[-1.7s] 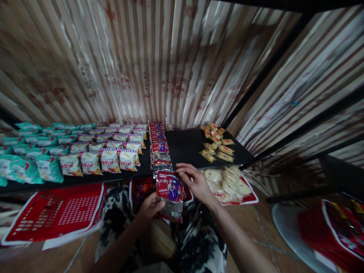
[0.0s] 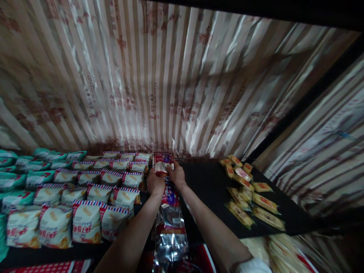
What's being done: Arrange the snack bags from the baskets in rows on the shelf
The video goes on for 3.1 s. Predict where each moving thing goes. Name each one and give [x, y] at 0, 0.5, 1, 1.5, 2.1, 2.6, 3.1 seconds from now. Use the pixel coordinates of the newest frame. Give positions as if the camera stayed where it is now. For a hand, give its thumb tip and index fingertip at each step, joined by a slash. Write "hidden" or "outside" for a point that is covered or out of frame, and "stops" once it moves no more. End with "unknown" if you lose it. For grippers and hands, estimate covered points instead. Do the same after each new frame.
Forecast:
left hand: [161, 175]/[156, 170] [160, 175]/[157, 170] [160, 174]/[157, 170] [161, 181]/[161, 173] outside outside outside
right hand: [169, 167]/[171, 160] [167, 166]/[167, 162] [167, 165]/[167, 162] [174, 169]/[173, 165] outside outside outside

